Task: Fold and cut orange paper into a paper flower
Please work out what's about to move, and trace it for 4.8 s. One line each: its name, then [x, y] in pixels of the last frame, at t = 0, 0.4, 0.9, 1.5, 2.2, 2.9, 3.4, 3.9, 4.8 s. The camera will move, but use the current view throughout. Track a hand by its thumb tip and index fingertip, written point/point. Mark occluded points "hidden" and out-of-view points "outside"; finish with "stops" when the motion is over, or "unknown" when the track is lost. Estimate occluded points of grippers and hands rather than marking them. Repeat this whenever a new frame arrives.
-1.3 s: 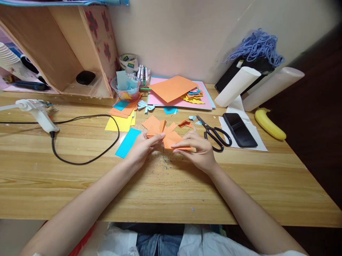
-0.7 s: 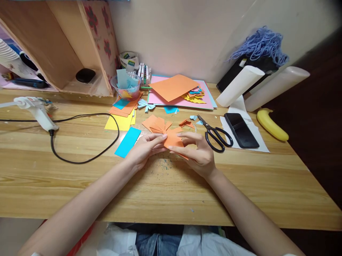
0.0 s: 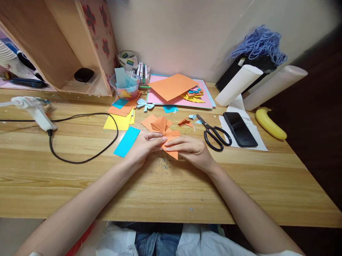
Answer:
left hand: [169, 140]/[165, 138] [169, 138]/[168, 139] [167, 134]/[167, 137] [171, 137]/[171, 138] [173, 142]/[172, 141] [174, 143]/[173, 142] [174, 142]/[173, 142] [173, 140]/[170, 141] [173, 141]/[170, 141]
right hand: [175, 150]/[166, 151] [172, 148]/[170, 152] [169, 145]/[170, 150] [169, 144]/[170, 149] [173, 143]/[175, 144] [173, 142]/[174, 143] [174, 141]/[175, 141] [175, 142]/[173, 136] [173, 142]/[171, 138]

